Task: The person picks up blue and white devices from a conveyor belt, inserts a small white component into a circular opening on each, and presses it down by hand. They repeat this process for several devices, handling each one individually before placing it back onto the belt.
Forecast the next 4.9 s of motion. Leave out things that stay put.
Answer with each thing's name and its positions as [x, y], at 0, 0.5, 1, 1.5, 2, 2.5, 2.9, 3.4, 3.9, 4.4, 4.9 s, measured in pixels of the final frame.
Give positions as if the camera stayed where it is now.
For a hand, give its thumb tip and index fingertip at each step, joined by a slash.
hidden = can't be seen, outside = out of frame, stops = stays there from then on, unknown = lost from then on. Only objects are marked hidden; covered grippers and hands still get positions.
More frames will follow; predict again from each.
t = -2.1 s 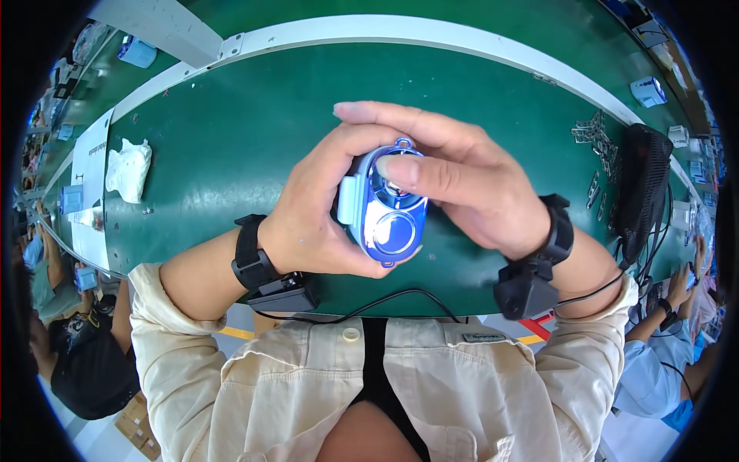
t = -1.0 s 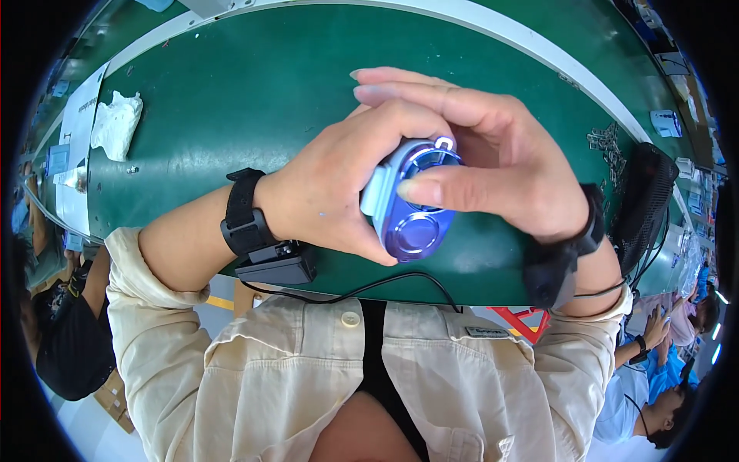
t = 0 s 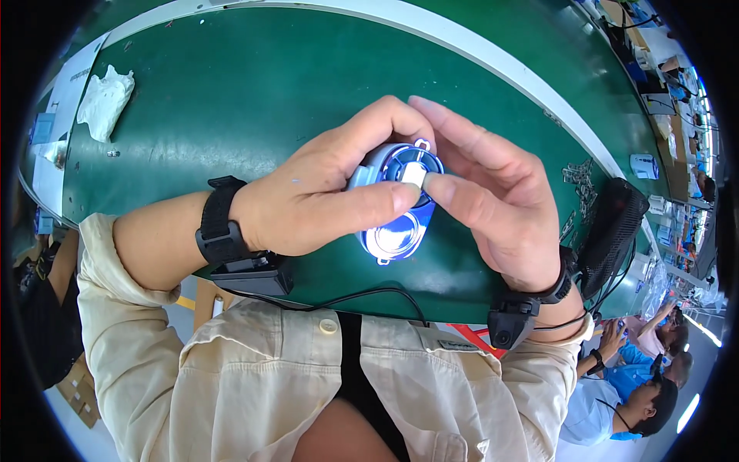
light blue device with purple top: [395, 202] [393, 204] [395, 203] [388, 203] [389, 209] [387, 213] [357, 191] [361, 180] [547, 13] [572, 47] [572, 47]
small white square component: [413, 176] [405, 174] [405, 174] [405, 179] [396, 180] hidden hidden hidden hidden hidden hidden
left hand: [413, 220]/[425, 157] [406, 175]/[416, 155] [393, 185]/[419, 155] [400, 178]/[414, 158] [399, 161]/[410, 151] [390, 180]/[407, 151] [358, 164]/[372, 144] [368, 146]/[381, 132] [360, 121]/[381, 129] [406, 182]/[424, 127] [405, 156]/[376, 40]

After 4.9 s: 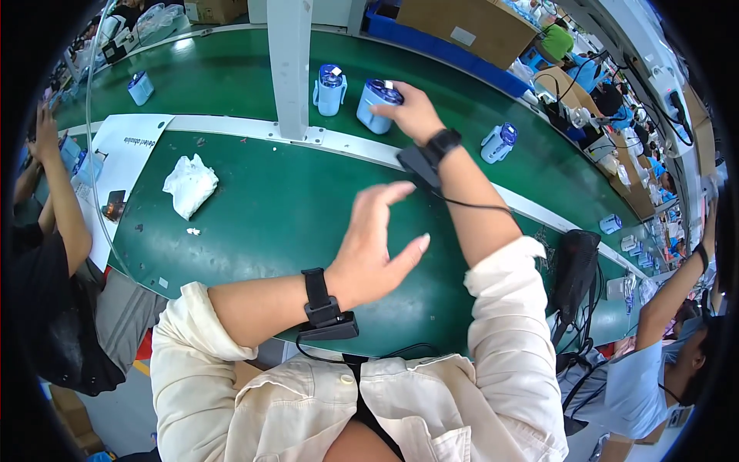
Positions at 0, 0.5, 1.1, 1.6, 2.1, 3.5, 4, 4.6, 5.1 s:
light blue device with purple top: [379, 105] [437, 270] [435, 274] [424, 255] [418, 262] [422, 277] [432, 267] [420, 209] [470, 131]
small white square component: [389, 85] [447, 260] [464, 263] hidden hidden hidden hidden hidden hidden
left hand: [420, 240]/[406, 181] [423, 313]/[443, 217] [423, 307]/[441, 235] [402, 282]/[418, 221] [401, 298]/[405, 235] [400, 321]/[417, 250] [399, 318]/[423, 252] [420, 271]/[395, 200] [396, 212]/[397, 230]
right hand: [372, 112]/[383, 86] [460, 305]/[443, 241] [455, 274]/[456, 265] [431, 245]/[434, 241] [431, 270]/[433, 250] [425, 295]/[423, 267] [421, 265]/[407, 231] [417, 214]/[420, 163] [448, 103]/[478, 77]

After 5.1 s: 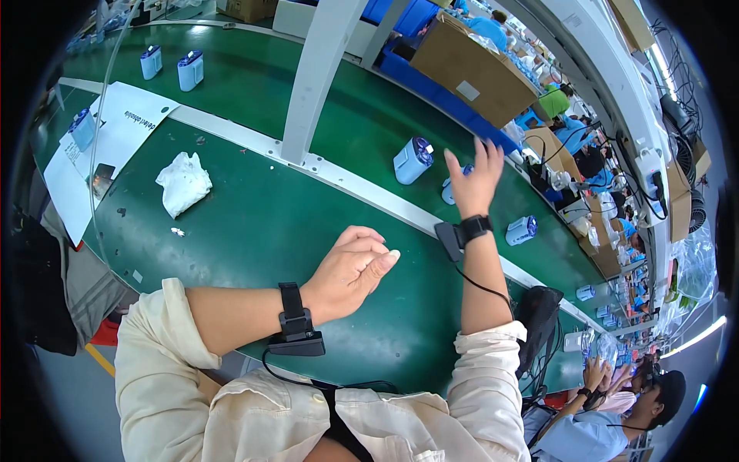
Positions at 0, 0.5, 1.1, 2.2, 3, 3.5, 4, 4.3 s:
light blue device with purple top: [413, 161] [406, 260] [375, 283] [369, 293] [367, 285] [369, 292] [365, 291] [364, 287]
small white square component: [428, 149] [432, 237] [427, 278] [429, 271] stops
left hand: [387, 259]/[383, 274] [400, 286]/[381, 214] [385, 311]/[388, 251] [387, 316]/[386, 254] [377, 307]/[382, 250] [380, 315]/[384, 255] [380, 312]/[379, 253] [378, 305]/[380, 250]
right hand: [447, 160]/[480, 140] [425, 284]/[392, 191] [410, 298]/[429, 271] [422, 286]/[428, 268] [422, 282]/[427, 266] [424, 282]/[428, 266] [414, 285]/[418, 267] [418, 285]/[422, 267]

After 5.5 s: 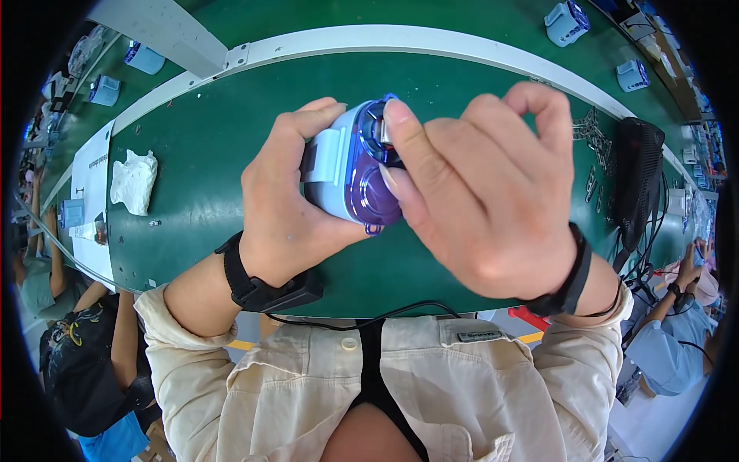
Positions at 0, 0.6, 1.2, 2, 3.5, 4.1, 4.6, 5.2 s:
light blue device with purple top: [356, 164] [371, 190] [377, 199] [387, 199] [381, 195] [441, 13] outside outside
light blue device with purple top: [143, 57] [143, 57] [143, 57] [143, 57] [143, 57] [143, 57] [143, 57] [201, 12]
small white square component: [385, 131] hidden hidden [409, 172] [399, 173] hidden hidden hidden
left hand: [394, 202]/[343, 115] [397, 209]/[354, 131] [403, 213]/[362, 136] [404, 219]/[383, 130] [409, 213]/[370, 123] [414, 185]/[341, 77] [389, 170]/[368, 112] [372, 189]/[332, 105]
right hand: [422, 178]/[406, 137] [381, 176]/[332, 119] [401, 167]/[332, 141] [423, 167]/[344, 131] [413, 159]/[344, 124] outside outside [224, 21]/outside

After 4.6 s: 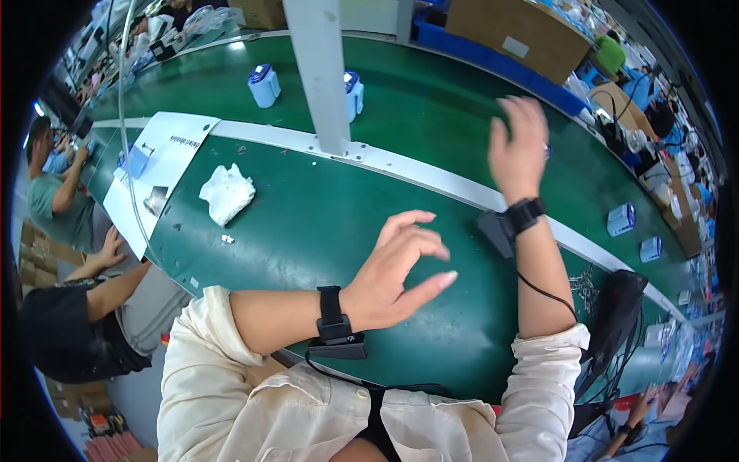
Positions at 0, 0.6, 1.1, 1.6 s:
light blue device with purple top: [352, 96] [358, 99] [449, 314] [440, 308]
small white square component: [348, 77] [358, 81] [459, 307] [469, 319]
left hand: [444, 286]/[446, 246] [437, 295]/[440, 240] [432, 334]/[466, 230] [438, 337]/[461, 280]
right hand: [500, 119]/[504, 99] [349, 108]/[365, 70] [477, 350]/[418, 255] [476, 314]/[470, 303]

